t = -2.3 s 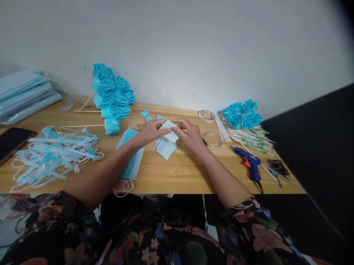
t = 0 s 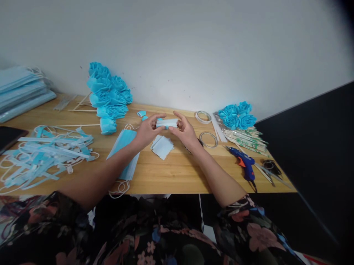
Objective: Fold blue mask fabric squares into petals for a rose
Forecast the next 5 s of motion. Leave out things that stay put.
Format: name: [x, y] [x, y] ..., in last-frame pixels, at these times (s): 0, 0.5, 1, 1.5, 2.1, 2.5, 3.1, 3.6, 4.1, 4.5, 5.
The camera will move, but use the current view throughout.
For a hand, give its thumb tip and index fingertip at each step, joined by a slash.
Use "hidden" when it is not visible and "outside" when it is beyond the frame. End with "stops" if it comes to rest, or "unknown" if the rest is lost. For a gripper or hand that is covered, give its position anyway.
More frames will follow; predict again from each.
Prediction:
left hand: [164, 128]/[166, 117] [169, 126]/[167, 123] [166, 121]/[164, 127] [166, 124]/[163, 131] [166, 124]/[162, 130] [167, 125]/[163, 132] [163, 121]/[160, 129] [166, 124]/[162, 131] [166, 125]/[161, 130] [166, 126]/[162, 131] [166, 126]/[163, 132]
right hand: [168, 126]/[172, 113] [168, 127]/[169, 116] [176, 120]/[173, 114] [172, 125]/[171, 116] [173, 129]/[163, 128] [171, 129]/[165, 129] [171, 131]/[164, 128] [169, 130]/[164, 132] [169, 128]/[168, 128] [171, 126]/[172, 127] [171, 125]/[172, 118]

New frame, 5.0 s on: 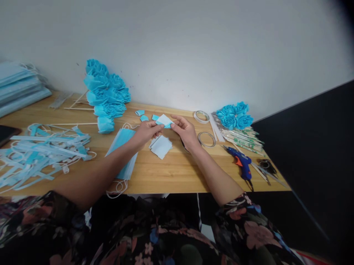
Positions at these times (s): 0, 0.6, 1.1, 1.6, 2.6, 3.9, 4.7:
left hand: [165, 126]/[161, 132] [166, 126]/[160, 131] [166, 125]/[160, 129] [166, 126]/[162, 130] [166, 124]/[163, 124] [165, 125]/[164, 132] [168, 125]/[163, 131]
right hand: [170, 124]/[170, 118] [167, 127]/[166, 121] [165, 130]/[166, 126] [173, 121]/[168, 122] [167, 129]/[167, 122] [170, 124]/[172, 121] [167, 127]/[167, 120]

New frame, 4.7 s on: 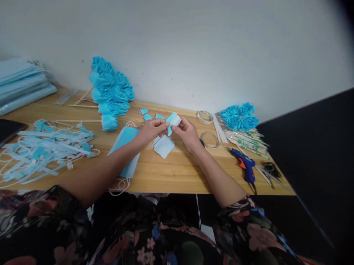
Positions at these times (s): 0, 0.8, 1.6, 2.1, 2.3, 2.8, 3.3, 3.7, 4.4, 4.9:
blue and white mask fabric square: [173, 122] [171, 128] [171, 130] [167, 130] [167, 130] [169, 127] [170, 128] [166, 130] [164, 130] [167, 129]
right hand: [170, 126]/[171, 119] [174, 124]/[173, 120] [174, 124]/[174, 127] [174, 129]/[169, 129] [174, 129]/[168, 129] [172, 128]/[169, 120] [173, 125]/[171, 120] [173, 129]/[168, 128] [171, 129]/[167, 130] [169, 127]/[170, 131]

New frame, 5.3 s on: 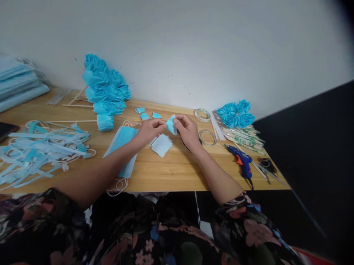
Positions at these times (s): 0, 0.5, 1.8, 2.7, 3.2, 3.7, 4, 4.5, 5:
blue and white mask fabric square: [171, 125] [167, 118] [171, 123] [170, 124] [170, 125] [170, 126] [170, 125] [165, 119] [165, 119]
right hand: [173, 119]/[173, 121] [169, 124]/[170, 125] [170, 121]/[172, 126] [169, 122]/[170, 127] [168, 123]/[171, 128] [169, 122]/[171, 128] [176, 117]/[175, 122] [167, 125]/[169, 125] [168, 124]/[170, 127]

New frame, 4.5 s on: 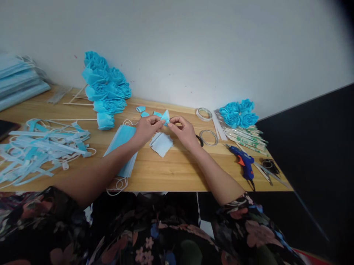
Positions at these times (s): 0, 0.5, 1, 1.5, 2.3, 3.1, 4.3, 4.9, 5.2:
blue and white mask fabric square: [166, 118] [166, 118] [170, 122] [171, 121] [170, 126] [168, 122] [166, 119] stops
right hand: [168, 124]/[170, 124] [169, 124]/[170, 126] [169, 122]/[172, 127] [170, 121]/[173, 126] [175, 117]/[175, 122] [171, 121]/[171, 124] [168, 123]/[170, 124] [166, 125]/[167, 116] [166, 125]/[166, 116]

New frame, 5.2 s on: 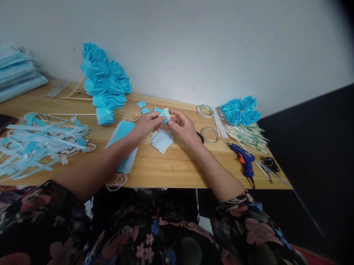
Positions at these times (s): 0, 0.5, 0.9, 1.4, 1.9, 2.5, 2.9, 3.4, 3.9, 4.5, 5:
blue and white mask fabric square: [165, 115] [167, 116] [169, 121] [168, 125] [169, 124] [169, 123] [168, 121] [167, 120] [167, 120] [168, 121] [169, 118]
left hand: [167, 118]/[162, 124] [168, 119]/[163, 124] [170, 123]/[163, 129] [170, 125]/[164, 130] [170, 123]/[165, 128] [171, 122]/[165, 128] [170, 121]/[165, 125] stops
right hand: [167, 121]/[167, 112] [165, 127]/[164, 114] [170, 119]/[168, 119] [170, 120]/[168, 121] [172, 121]/[164, 121] [174, 121]/[164, 120] [174, 117]/[168, 112] [173, 115]/[174, 122] [169, 120]/[172, 122] [169, 119]/[172, 123] [172, 117]/[174, 121]

